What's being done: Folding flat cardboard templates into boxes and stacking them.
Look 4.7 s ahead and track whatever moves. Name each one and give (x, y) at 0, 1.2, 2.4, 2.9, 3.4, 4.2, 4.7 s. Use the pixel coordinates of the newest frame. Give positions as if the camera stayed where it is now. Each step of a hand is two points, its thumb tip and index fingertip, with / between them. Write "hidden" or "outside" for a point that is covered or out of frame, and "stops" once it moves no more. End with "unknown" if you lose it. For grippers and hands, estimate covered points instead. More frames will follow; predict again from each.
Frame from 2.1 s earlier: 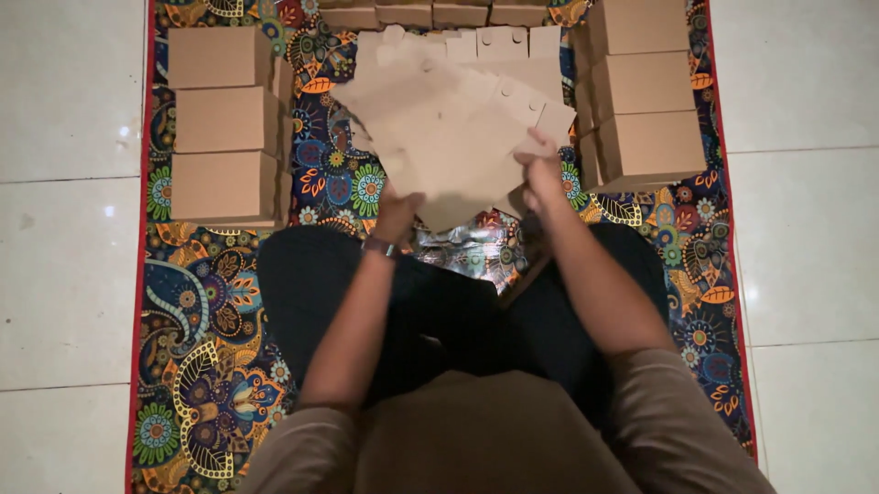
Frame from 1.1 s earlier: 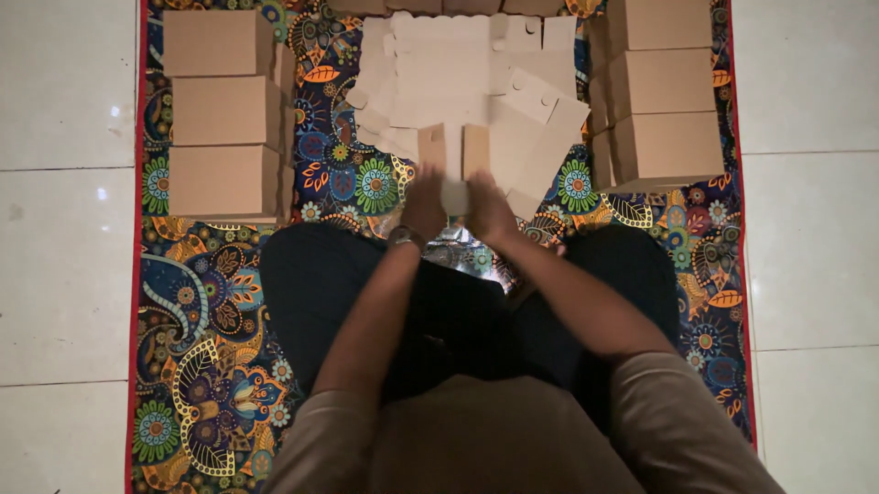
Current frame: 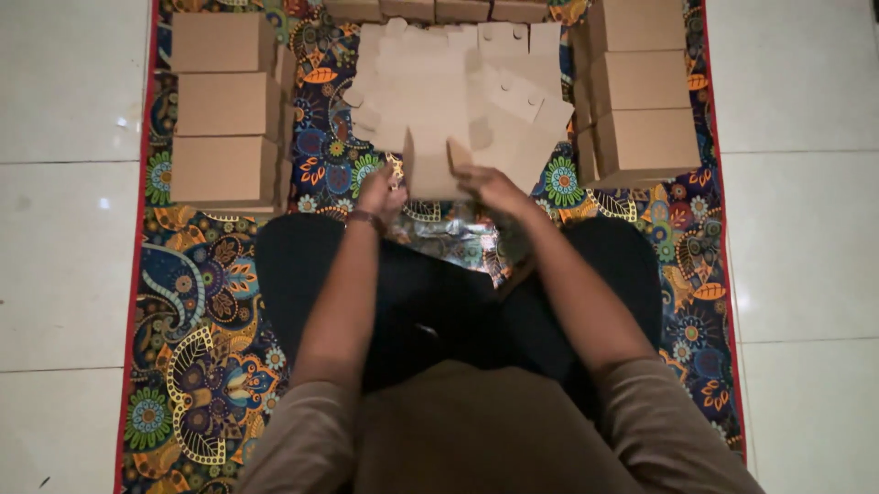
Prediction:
brown cardboard box template: (437, 123) (434, 167) (434, 186) (439, 185) (451, 168) (444, 185) (460, 143)
left hand: (393, 157)/(397, 164) (400, 165)/(403, 157) (432, 179)/(409, 161) (424, 185)/(412, 158) (415, 174)/(409, 178) (428, 176)/(417, 153) (424, 164)/(409, 127)
right hand: (459, 185)/(454, 179) (463, 142)/(456, 154) (434, 172)/(454, 167) (433, 128)/(445, 104) (381, 131)/(378, 113) (436, 141)/(424, 118) (495, 177)/(501, 137)

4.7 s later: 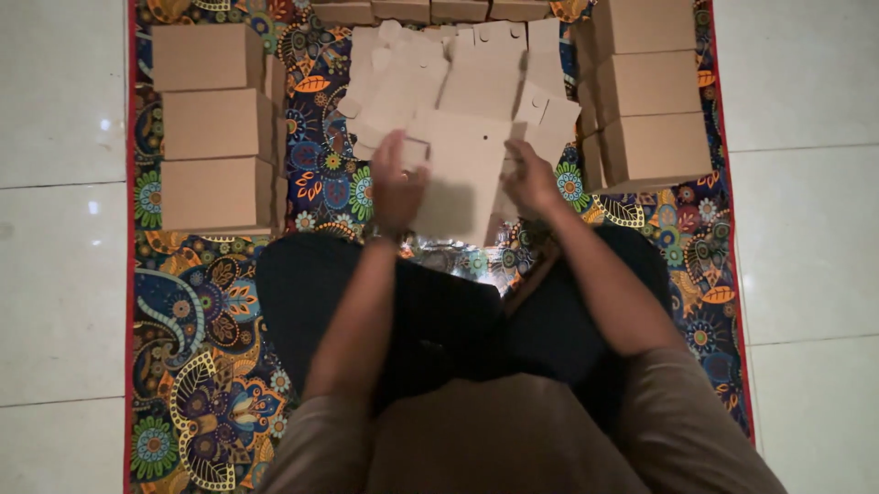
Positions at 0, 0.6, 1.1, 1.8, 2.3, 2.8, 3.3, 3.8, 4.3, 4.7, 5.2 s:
brown cardboard box template: (464, 148) (448, 151) (443, 142) (442, 144) (452, 182) (453, 185) (459, 182) (453, 178) (445, 181) (447, 183) (444, 177)
left hand: (427, 171)/(411, 134) (437, 244)/(427, 192) (427, 208)/(417, 201) (424, 206)/(423, 186) (428, 186)/(416, 208) (424, 188)/(411, 165) (439, 210)/(415, 191) (420, 199)/(412, 178) (419, 201)/(408, 182) (420, 203)/(410, 181) (440, 223)/(428, 176)
right hand: (501, 183)/(506, 140) (469, 247)/(468, 208) (476, 214)/(475, 197) (465, 218)/(466, 201) (487, 211)/(485, 201) (478, 192)/(481, 184) (509, 195)/(507, 177) (509, 193)/(511, 188) (494, 184)/(495, 167) (496, 194)/(495, 177) (470, 213)/(457, 182)

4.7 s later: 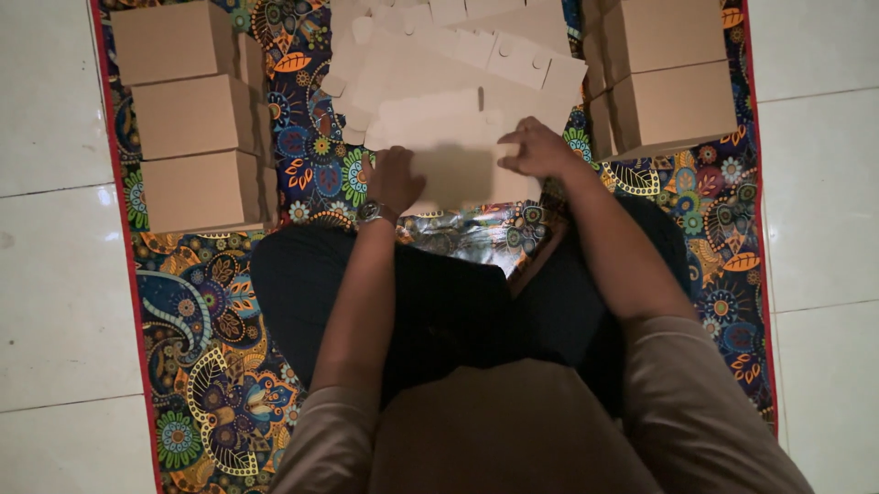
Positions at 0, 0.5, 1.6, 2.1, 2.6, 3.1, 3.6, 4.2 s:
brown cardboard box template: (449, 155) (446, 148) (452, 151) (437, 157) (432, 163) (432, 164) (421, 185) (408, 173)
left hand: (423, 178)/(411, 154) (445, 198)/(429, 148) (419, 182)/(421, 179) (388, 196)/(397, 186) (441, 207)/(435, 165) (441, 209)/(435, 167) (439, 206)/(433, 164) (436, 200)/(424, 177)
right hand: (502, 165)/(501, 145) (476, 186)/(460, 154) (501, 129)/(529, 115) (520, 125)/(523, 111) (482, 154)/(458, 131) (487, 153)/(471, 128) (474, 168)/(457, 160) (409, 205)/(417, 153)

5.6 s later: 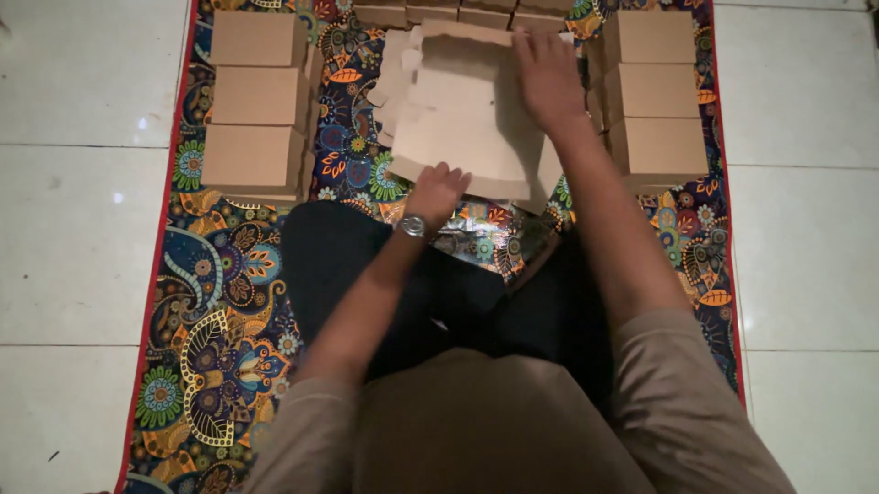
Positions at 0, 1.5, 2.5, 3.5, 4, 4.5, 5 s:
brown cardboard box template: (470, 117) (480, 149) (487, 135) (482, 141) (480, 141) (484, 140) (478, 153)
left hand: (459, 190)/(465, 173) (448, 197)/(439, 188) (461, 198)/(450, 183) (461, 185)/(448, 186) (455, 188)/(444, 178) (446, 190)/(446, 177) (434, 198)/(434, 187)
right hand: (523, 70)/(517, 34) (456, 205)/(461, 206) (462, 197)/(458, 204) (449, 192)/(447, 189) (437, 192)/(446, 200) unknown

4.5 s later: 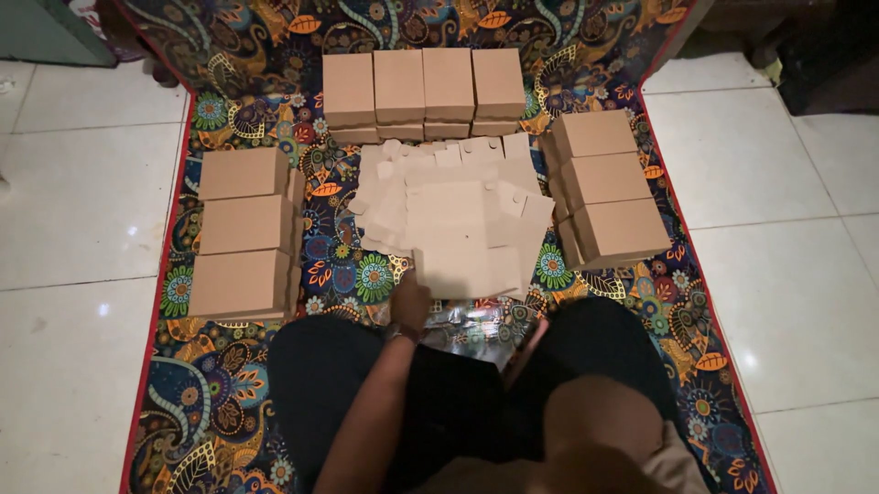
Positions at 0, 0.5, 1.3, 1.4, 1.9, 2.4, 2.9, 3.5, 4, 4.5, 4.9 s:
brown cardboard box template: (453, 240) (450, 252) (439, 236) (440, 239) (437, 235) stops
left hand: (424, 290)/(422, 278) (413, 299)/(413, 289) (481, 284)/(469, 290) (475, 284)/(462, 291) (469, 283)/(463, 290) (469, 274)/(466, 283) (467, 276)/(470, 274) (477, 283)/(478, 275) (471, 279)/(471, 270) (471, 272)/(470, 270) (473, 277)/(469, 287)

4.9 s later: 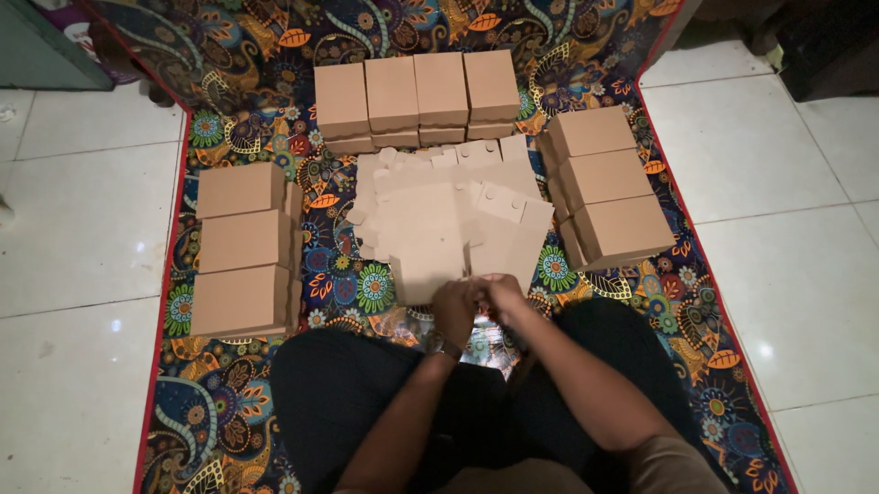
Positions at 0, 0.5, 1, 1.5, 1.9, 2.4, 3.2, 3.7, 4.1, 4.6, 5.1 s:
brown cardboard box template: (430, 244) (425, 245) (429, 250) (430, 250) (432, 237) (494, 250) (490, 265) stops
left hand: (474, 284)/(471, 295) (474, 282)/(465, 288) (470, 294)/(470, 288) (456, 273)/(454, 263) (438, 270)/(404, 239) (488, 311)/(488, 274) (464, 280)/(465, 298) (453, 291)/(454, 297) (456, 292)/(457, 303) (452, 286)/(451, 297) (460, 285)/(451, 297)
right hand: (474, 279)/(476, 281) (470, 290)/(465, 288) (475, 289)/(472, 288) (459, 294)/(468, 287) (471, 284)/(480, 270) (514, 233)/(522, 222) (451, 279)/(450, 279) (457, 286)/(455, 291) (460, 284)/(457, 294) (452, 282)/(454, 289) (462, 282)/(460, 284)

